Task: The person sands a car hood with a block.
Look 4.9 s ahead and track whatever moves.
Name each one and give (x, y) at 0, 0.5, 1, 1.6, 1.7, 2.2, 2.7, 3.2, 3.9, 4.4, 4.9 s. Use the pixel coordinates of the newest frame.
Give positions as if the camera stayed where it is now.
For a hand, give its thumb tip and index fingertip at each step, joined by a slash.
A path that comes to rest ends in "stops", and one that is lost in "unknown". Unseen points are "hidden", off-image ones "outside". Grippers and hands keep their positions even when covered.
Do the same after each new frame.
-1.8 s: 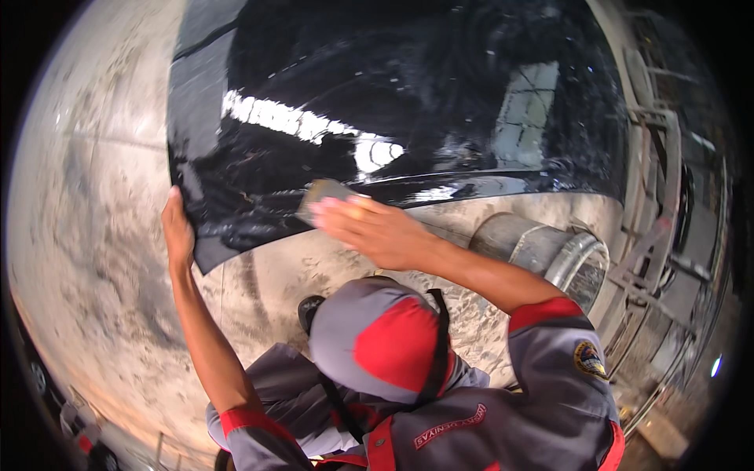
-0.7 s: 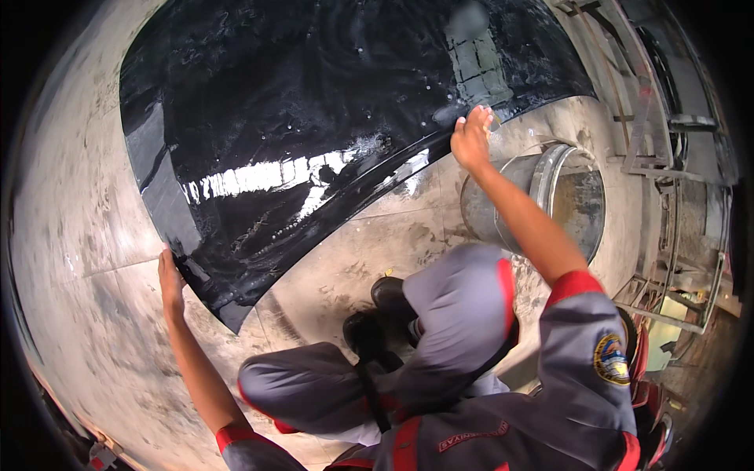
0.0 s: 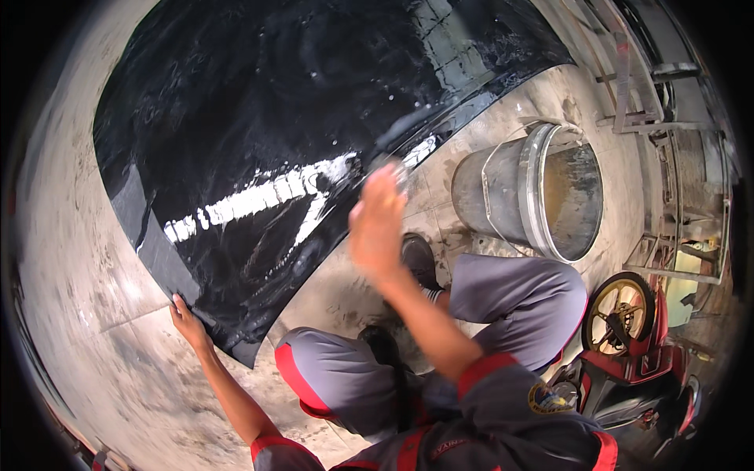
gray sandpaper-wrapped sanding block: (389, 177) (399, 159) (483, 96) (399, 143) (415, 126) (357, 138) (398, 126) (370, 136) (346, 133) (272, 124) (269, 187)
left hand: (174, 296)/(183, 295) (173, 299)/(178, 298) (171, 299)/(174, 298) (173, 299)/(179, 298) (173, 298)/(178, 297) (178, 299)/(187, 302) (177, 300)/(186, 304) (177, 300)/(186, 303) (174, 300)/(183, 305) (174, 295)/(172, 308) (247, 184)/(239, 177)
right hand: (369, 193)/(389, 161) (383, 182)/(396, 149) (448, 117)/(470, 98) (405, 159)/(400, 132) (414, 154)/(405, 127) (401, 161)/(366, 150) (410, 146)/(373, 149) (415, 148)/(378, 150) (398, 140)/(361, 147) (308, 132)/(280, 134) (295, 147)/(281, 125)

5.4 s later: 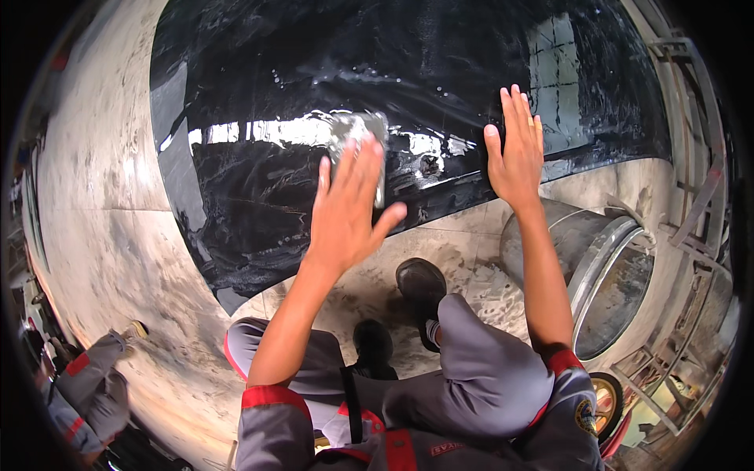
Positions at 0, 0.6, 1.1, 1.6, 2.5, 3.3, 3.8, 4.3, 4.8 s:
gray sandpaper-wrapped sanding block: (358, 153) (390, 164) (387, 166) (366, 198) (378, 163) (313, 226) (348, 191) (335, 192) (360, 189)
left hand: (403, 210)/(377, 149) (406, 236)/(403, 173) (408, 233)/(402, 171) (407, 243)/(394, 181) (408, 221)/(399, 163) (366, 267)/(336, 214) (382, 250)/(362, 191) (359, 240)/(350, 202) (399, 224)/(376, 181)
right hand: (488, 128)/(506, 93) (472, 128)/(497, 90) (465, 129)/(494, 88) stops

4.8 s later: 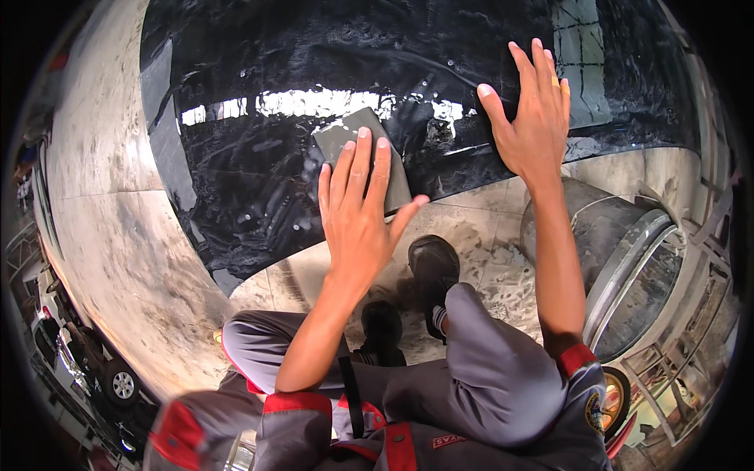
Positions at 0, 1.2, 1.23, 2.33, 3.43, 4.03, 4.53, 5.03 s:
gray sandpaper-wrapped sanding block: (360, 160) (390, 129) (387, 145) (382, 156) (376, 160) (345, 160) (319, 188) (341, 204)
left hand: (406, 201)/(378, 150) (407, 193)/(416, 148) (405, 196)/(415, 151) (400, 203)/(417, 159) (390, 206)/(411, 165) (347, 204)/(369, 163) (330, 230)/(348, 191) (336, 247)/(349, 213)

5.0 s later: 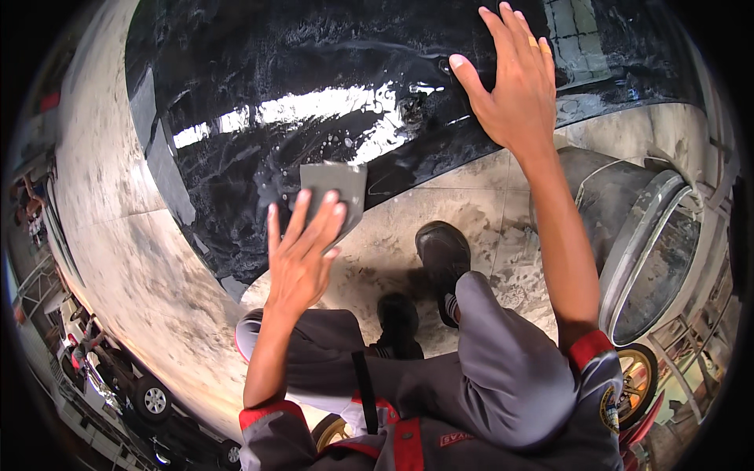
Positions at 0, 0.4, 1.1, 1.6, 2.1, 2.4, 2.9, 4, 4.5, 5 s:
gray sandpaper-wrapped sanding block: (331, 200) (300, 224) (610, 140) (491, 94) (467, 103) (469, 118) (465, 108) (462, 124) (596, 120) (720, 256)
left hand: (332, 243)/(340, 208) (246, 264)/(277, 254) (511, 171)/(469, 94) (374, 174)/(331, 136) (411, 195)/(346, 131) (388, 197)/(348, 132) (392, 194)/(351, 130) (393, 186)/(347, 128) (226, 190)/(187, 180) (467, 156)/(419, 72)
right hand: (464, 67)/(494, 16) (492, 68)/(507, 31) (620, 151)/(624, 125) (482, 130)/(471, 69) (451, 146)/(434, 104) (459, 147)/(433, 108) (455, 143)/(431, 102) (452, 154)/(430, 114) (632, 137)/(617, 107) (718, 262)/(733, 237)

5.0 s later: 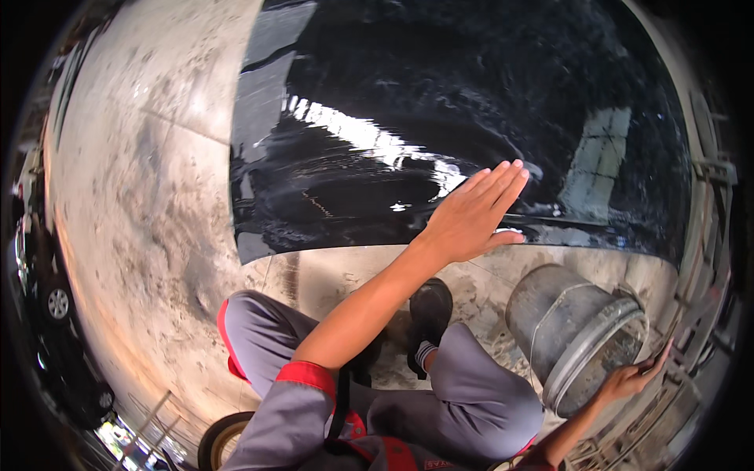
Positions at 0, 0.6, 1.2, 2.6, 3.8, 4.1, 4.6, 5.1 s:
gray sandpaper-wrapped sanding block: (655, 358) (655, 292) (640, 219) (347, 8) outside (434, 11) (448, 4) outside
left hand: (525, 239)/(525, 175) (273, 164)/(239, 147) (390, 152)/(346, 110) (249, 248)/(263, 257) (244, 254)/(258, 260) stops
right hand: (653, 362)/(669, 347) (582, 308)/(580, 299) (652, 222)/(650, 195) (340, 65)/(336, 12) (396, 36)/outside (408, 56)/(418, 2) (427, 46)/outside (395, 15)/outside

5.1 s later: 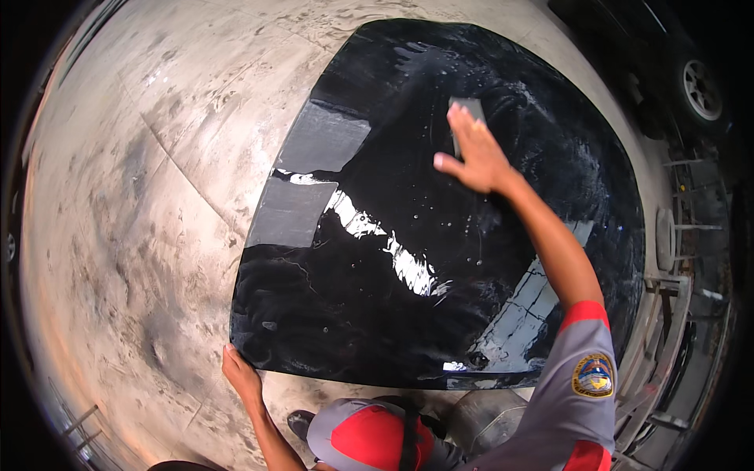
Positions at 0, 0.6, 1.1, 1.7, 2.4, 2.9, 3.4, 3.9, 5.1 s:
gray sandpaper-wrapped sanding block: (468, 121) (438, 97) (404, 152) (427, 79) (392, 145) (378, 155) (385, 287) (585, 406) (591, 355)
left hand: (227, 344)/(237, 349) (231, 344)/(241, 353) (232, 345)/(243, 354) (230, 343)/(241, 353) (232, 341)/(243, 348) (236, 339)/(246, 346) (241, 333)/(254, 341) (235, 336)/(248, 340) (235, 330)/(250, 340)
right hand: (434, 161)/(454, 112) (400, 132)/(424, 86) (382, 204)/(389, 137) (385, 109)/(413, 73) (381, 201)/(379, 143) (357, 211)/(360, 154) (386, 324)/(369, 296) (592, 425)/(599, 411) (588, 372)/(599, 360)

